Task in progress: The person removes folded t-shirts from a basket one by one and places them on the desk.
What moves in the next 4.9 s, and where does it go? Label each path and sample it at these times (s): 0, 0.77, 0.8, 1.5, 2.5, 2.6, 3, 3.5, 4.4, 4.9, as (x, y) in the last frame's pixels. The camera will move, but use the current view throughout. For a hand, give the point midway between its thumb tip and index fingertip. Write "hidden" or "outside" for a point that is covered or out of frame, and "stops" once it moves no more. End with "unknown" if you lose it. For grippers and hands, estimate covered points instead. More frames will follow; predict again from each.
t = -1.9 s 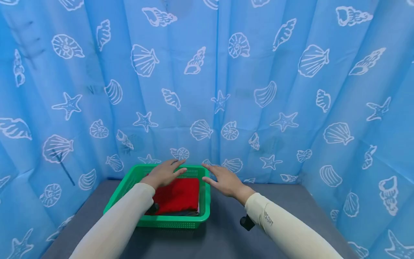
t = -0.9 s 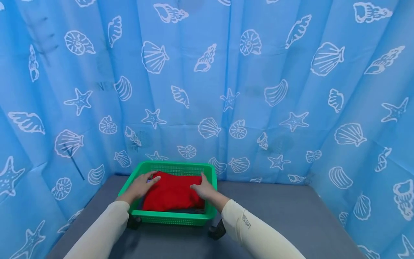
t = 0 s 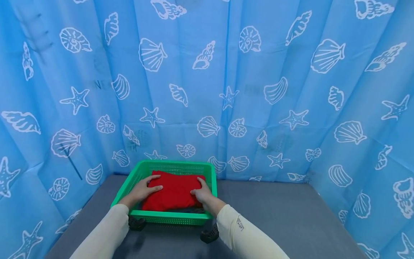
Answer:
red folded t-shirt: (173, 191) (173, 189) (173, 189) (173, 185) (187, 180) (189, 180) (199, 181) (209, 181) (225, 182) (236, 183)
left hand: (165, 181) (163, 180) (163, 180) (162, 175) (174, 169) (176, 169) (186, 170) (196, 170) (209, 171) (219, 173)
right hand: (198, 185) (198, 182) (198, 182) (199, 177) (214, 172) (216, 173) (226, 175) (235, 175) (251, 176) (260, 177)

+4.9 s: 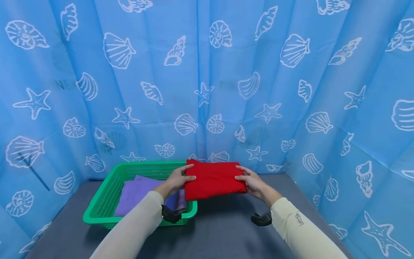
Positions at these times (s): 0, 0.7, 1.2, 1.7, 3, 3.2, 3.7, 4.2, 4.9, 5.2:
red folded t-shirt: (215, 180) (225, 179) (233, 180) (238, 182) (244, 186) (244, 189) stops
left hand: (199, 170) (209, 170) (216, 171) (222, 174) (227, 182) (228, 184) (227, 185) (225, 190) (222, 207) (225, 209)
right hand: (239, 171) (249, 171) (256, 173) (261, 175) (267, 181) (267, 183) (268, 185) (269, 191) (264, 207) (255, 202)

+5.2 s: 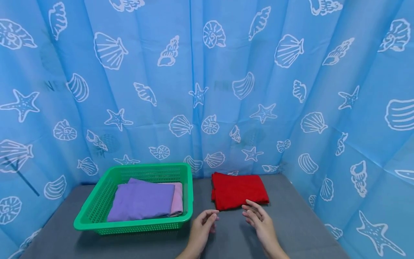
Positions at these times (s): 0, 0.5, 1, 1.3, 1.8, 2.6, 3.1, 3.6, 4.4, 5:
purple folded t-shirt: (142, 200) (142, 200) (142, 200) (142, 200) (142, 200) (142, 200) (142, 201) (142, 200) (143, 196) (142, 192)
left hand: (221, 211) (191, 186) (149, 173) (136, 179) (128, 187) (130, 191) unknown
right hand: (251, 204) (217, 186) (185, 177) (176, 178) (172, 185) (172, 190) (170, 194) (170, 194) (171, 187) (171, 184)

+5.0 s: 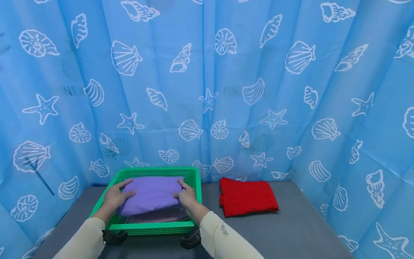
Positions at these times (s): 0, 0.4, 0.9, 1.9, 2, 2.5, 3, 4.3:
purple folded t-shirt: (152, 194) (152, 192) (155, 192) (178, 197) (181, 198) (194, 201) (207, 204) (239, 215)
left hand: (137, 185) (136, 182) (138, 182) (162, 185) (165, 186) (176, 191) (187, 194) (219, 201)
right hand: (180, 187) (180, 185) (184, 183) (210, 187) (212, 188) (223, 192) (235, 195) (268, 207)

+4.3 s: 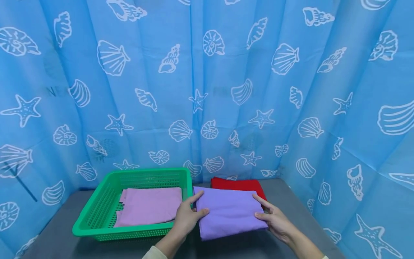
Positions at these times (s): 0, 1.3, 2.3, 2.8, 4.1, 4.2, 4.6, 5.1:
purple folded t-shirt: (230, 212) (268, 226) (287, 228) (292, 230) stops
left hand: (210, 200) (246, 215) (267, 224) (272, 224) (259, 219) (253, 215) (214, 189) (152, 176)
right hand: (257, 204) (292, 215) (310, 217) (318, 219) (295, 207) (287, 201) (244, 179) (194, 180)

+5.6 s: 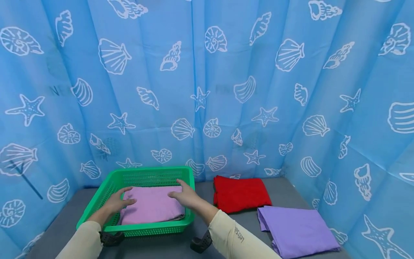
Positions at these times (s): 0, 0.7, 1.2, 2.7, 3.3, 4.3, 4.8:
pink folded t-shirt: (153, 204) (150, 205) (148, 205) (146, 205) (145, 203) (144, 196) (146, 193)
left hand: (138, 194) (136, 205) (133, 206) (133, 202) (132, 200) (128, 190) (131, 186)
right hand: (176, 186) (175, 191) (177, 195) (172, 199) (172, 195) (172, 188) (175, 183)

